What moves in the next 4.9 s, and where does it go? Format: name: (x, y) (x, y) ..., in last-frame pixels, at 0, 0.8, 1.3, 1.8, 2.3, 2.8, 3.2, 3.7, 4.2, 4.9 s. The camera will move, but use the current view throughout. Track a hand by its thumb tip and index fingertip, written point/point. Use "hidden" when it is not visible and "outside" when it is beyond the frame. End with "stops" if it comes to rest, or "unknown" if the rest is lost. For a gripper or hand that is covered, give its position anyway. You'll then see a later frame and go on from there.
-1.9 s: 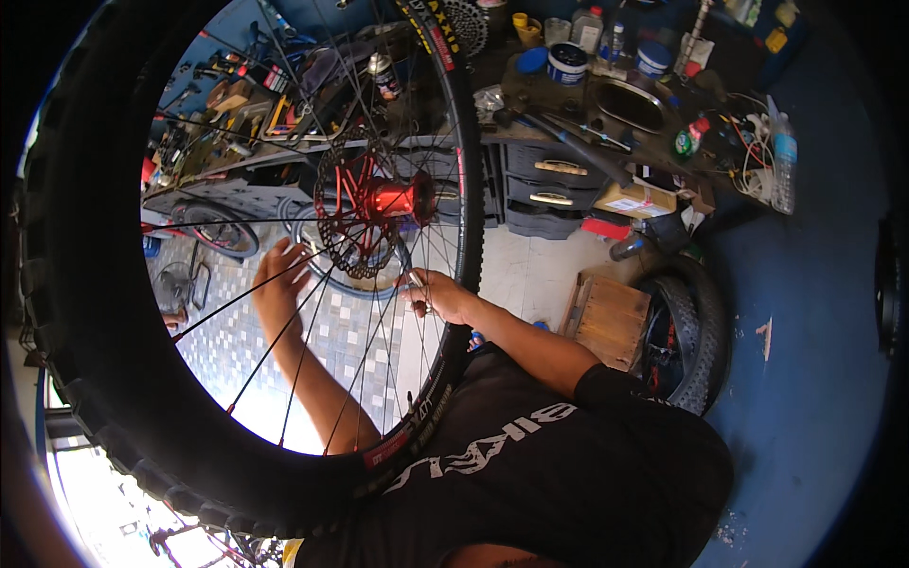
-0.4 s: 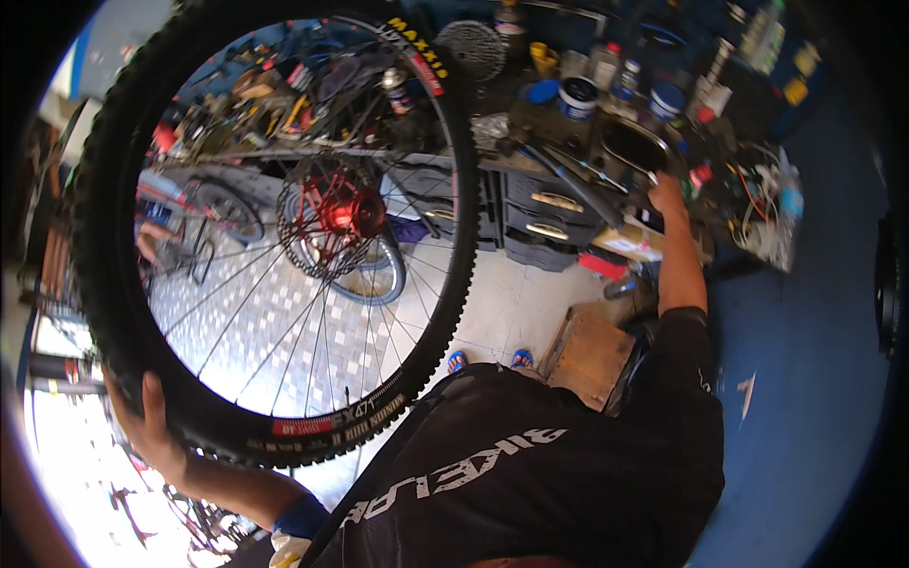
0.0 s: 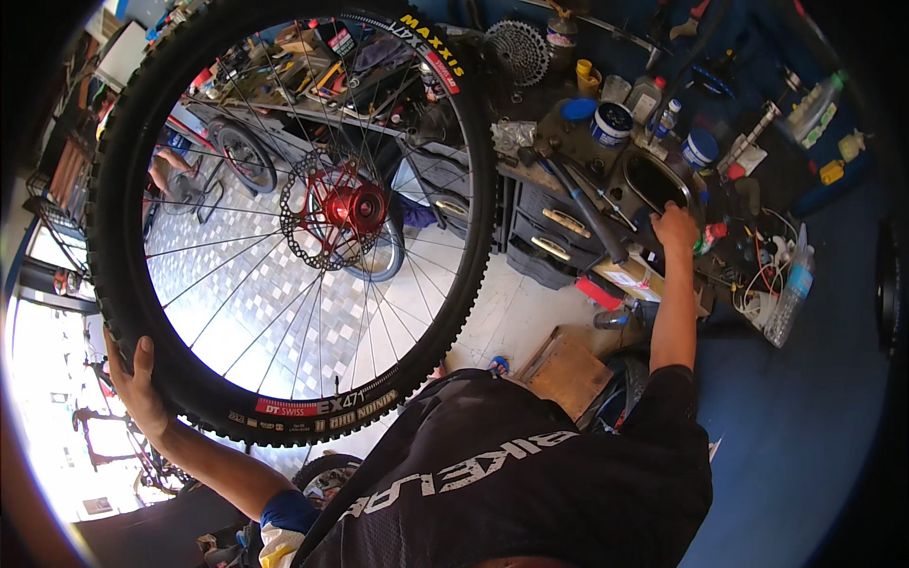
mountain bike wheel with red hub and Maxxis tire: (345, 209) (292, 240) (307, 333) (344, 329) (350, 307) (354, 299) (352, 300) (353, 325) (348, 338) (362, 335)
black rubber mallet: (575, 196) (559, 174) (515, 148) (352, 12) outside outside outside hidden hidden hidden
left hand: (139, 333)/(112, 317) (131, 352)/(96, 311) (300, 330)/(283, 293) (341, 344)/(327, 319) (352, 316)/(337, 295) (361, 308)/(343, 290) (356, 308)/(340, 288) (354, 335)/(334, 314) (344, 338)/(324, 319) (356, 335)/(337, 311)
right hand: (653, 217)/(666, 209) (571, 194)/(588, 186) (527, 168)/(534, 175) (375, 28)/(380, 23) outside outside outside (407, 108)/(413, 120) (455, 238)/(475, 274) (469, 265)/(474, 268)

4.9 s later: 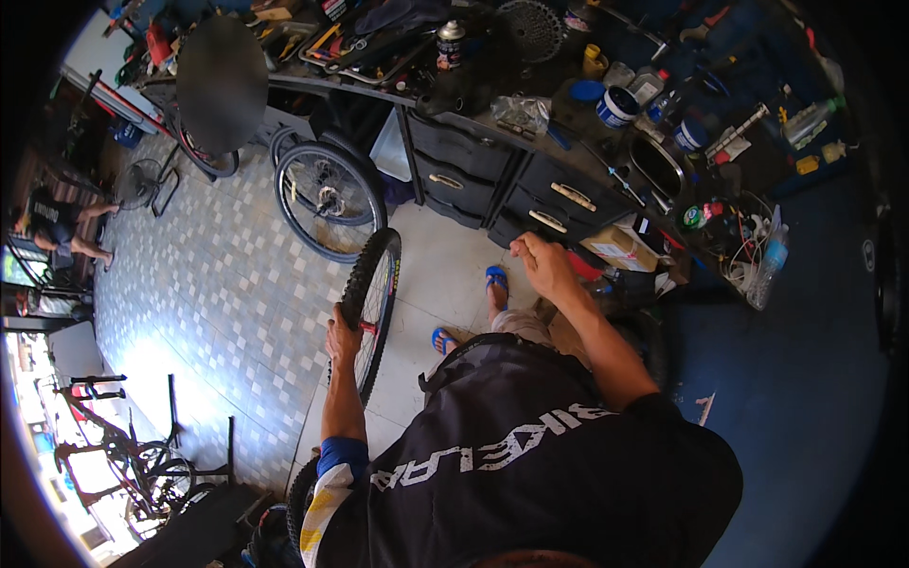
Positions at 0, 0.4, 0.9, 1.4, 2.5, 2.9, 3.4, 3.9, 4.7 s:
mountain bike wheel with red hub and Maxxis tire: (368, 324) (372, 315) (276, 288) (240, 300) (312, 316) (364, 295) (392, 264) (401, 284) (427, 280)
purple-gray rag: (391, 14) (391, 14) (391, 14) (391, 14) (391, 14) (391, 14) (382, 24) outside (429, 244)
left hand: (361, 325)/(337, 301) (355, 312)/(330, 285) (72, 352)/(83, 351) (74, 395)/(92, 396) (335, 303)/(323, 271) (363, 310)/(370, 298) (419, 281)/(426, 270) (427, 298)/(432, 286) (454, 268)/(450, 291)
right hand: (514, 242)/(515, 245) (515, 241)/(526, 241) (448, 205)/(414, 231) (457, 156)/(414, 178) (531, 218)/(531, 209) (446, 57)/(440, 42) (391, 9)/(382, 3) outside (443, 215)/(458, 223)

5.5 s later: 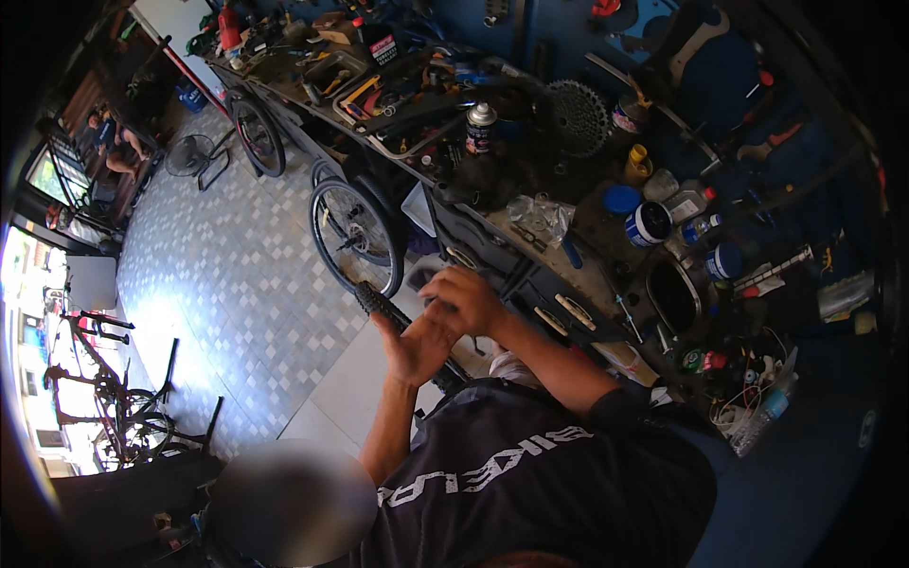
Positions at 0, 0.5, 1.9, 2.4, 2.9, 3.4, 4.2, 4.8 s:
purple-gray rag: (429, 278) (391, 98) hidden (407, 107) (407, 107) (407, 107) (407, 107) (390, 93)
left hand: (370, 313)/(451, 293) (400, 337)/(413, 352) (335, 397)/(336, 393) (394, 368)/(387, 354) (399, 350)/(400, 342) (401, 347)/(402, 339) (406, 352)/(407, 345) (422, 358)/(411, 337)
right hand: (427, 312)/(428, 289) (388, 124)/(405, 74) (476, 335)/(479, 321) (480, 299)/(481, 289) (528, 260)/(531, 251) (513, 307)/(515, 297) (645, 311)/(652, 307) (405, 127)/(395, 109)

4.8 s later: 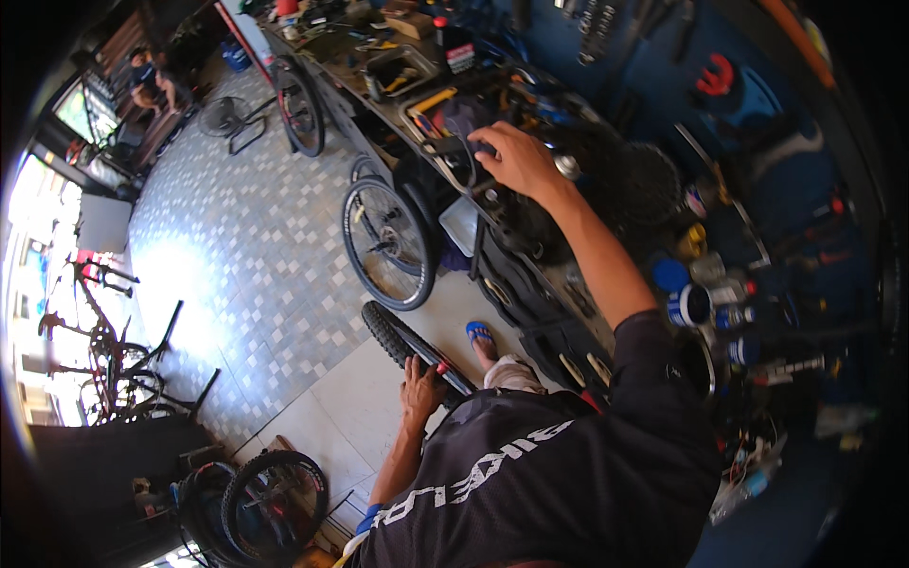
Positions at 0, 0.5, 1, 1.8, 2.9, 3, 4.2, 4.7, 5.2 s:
purple-gray rag: (469, 119) (453, 45) (490, 85) stops
silver metal hub axle: hidden hidden hidden (486, 270) (422, 364) (403, 364) (305, 437) (309, 438) (313, 443)
left hand: (444, 389)/(436, 367) (432, 359)/(421, 341) (427, 354)/(418, 337) (431, 390)/(425, 380) (427, 365)/(426, 355) (414, 374)/(412, 362) (313, 443)/(294, 433) (320, 445)/(297, 435) (320, 451)/(300, 441)
right hand: (481, 163)/(473, 140) (463, 47)/(462, 26) (470, 122)/(449, 116) (488, 252)/(478, 234) (659, 286)/(683, 282) (661, 286)/(682, 283) (349, 442)/(315, 427) stops

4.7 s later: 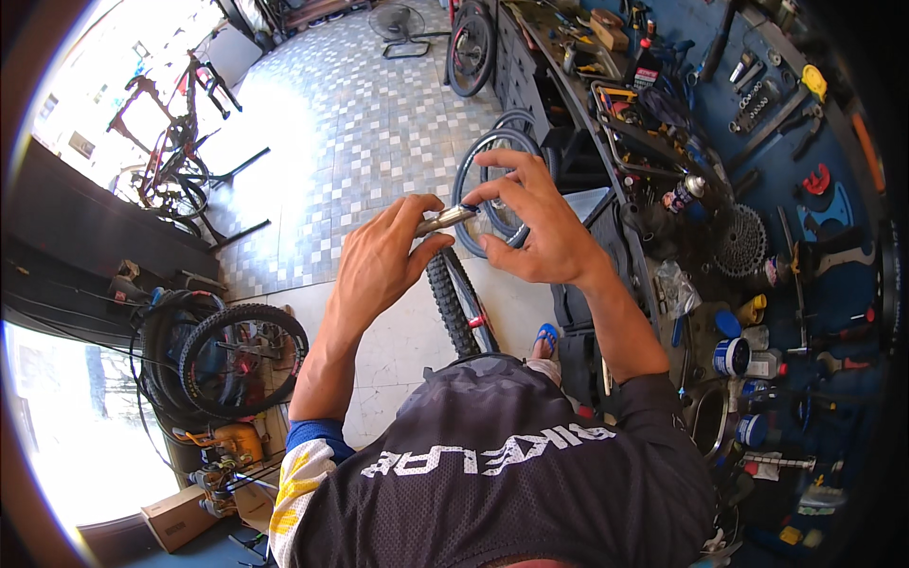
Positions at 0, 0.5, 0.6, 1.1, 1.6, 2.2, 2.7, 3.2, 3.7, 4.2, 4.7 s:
silver metal hub axle: (442, 222) (444, 228) (443, 228) (441, 234) (439, 241) (439, 241) (437, 245) stops
left hand: (445, 237)/(433, 212) (442, 240)/(432, 218) (442, 243)/(432, 221) (444, 247)/(433, 230) (446, 253)/(431, 232) (439, 241)/(429, 241) (446, 260)/(425, 236) (442, 253)/(429, 243) (434, 250)/(430, 253) (433, 246)/(433, 261) (429, 238)/(434, 269)
right hand: (487, 242)/(475, 203) (484, 245)/(472, 208) (484, 246)/(472, 209) (484, 248)/(471, 212) (482, 250)/(476, 218) (476, 253)/(472, 219) (475, 254)/(471, 222) (477, 256)/(472, 223) (480, 266)/(465, 228) stops

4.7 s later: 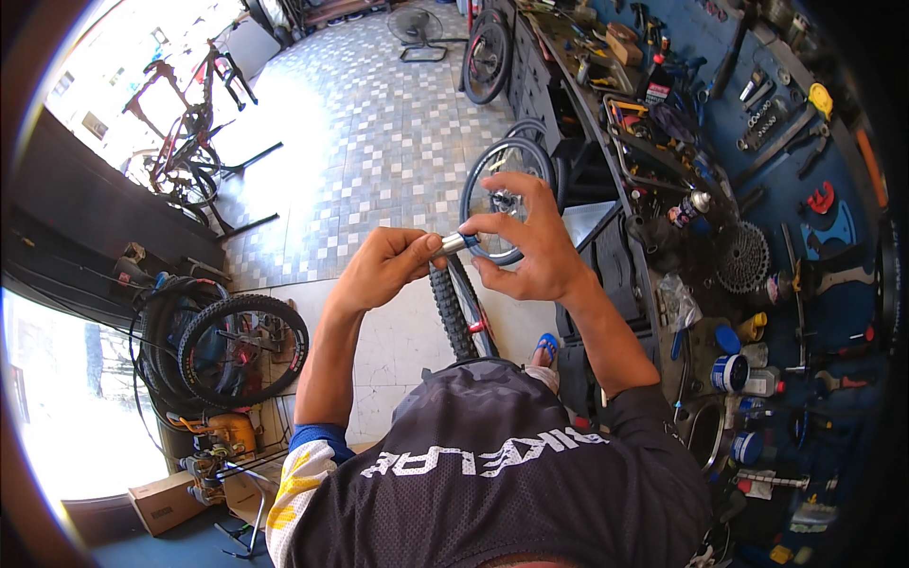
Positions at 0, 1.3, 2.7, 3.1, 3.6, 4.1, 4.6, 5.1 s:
silver metal hub axle: (446, 246) (434, 226) (406, 205) (409, 207) (393, 196) (411, 195) (418, 197) (421, 194)
left hand: (437, 234)/(440, 266) (423, 227)/(430, 241) (411, 205)/(402, 202) (401, 214)/(392, 195) (398, 201)/(387, 192) (403, 204)/(393, 190) (406, 200)/(400, 183) (412, 207)/(408, 181)
right hand: (485, 261)/(471, 230) (492, 268)/(500, 157) (454, 249)/(443, 190) (444, 234)/(454, 149) (434, 247)/(435, 171) (436, 246)/(446, 159) (462, 224)/(482, 158) (475, 202)/(472, 169)

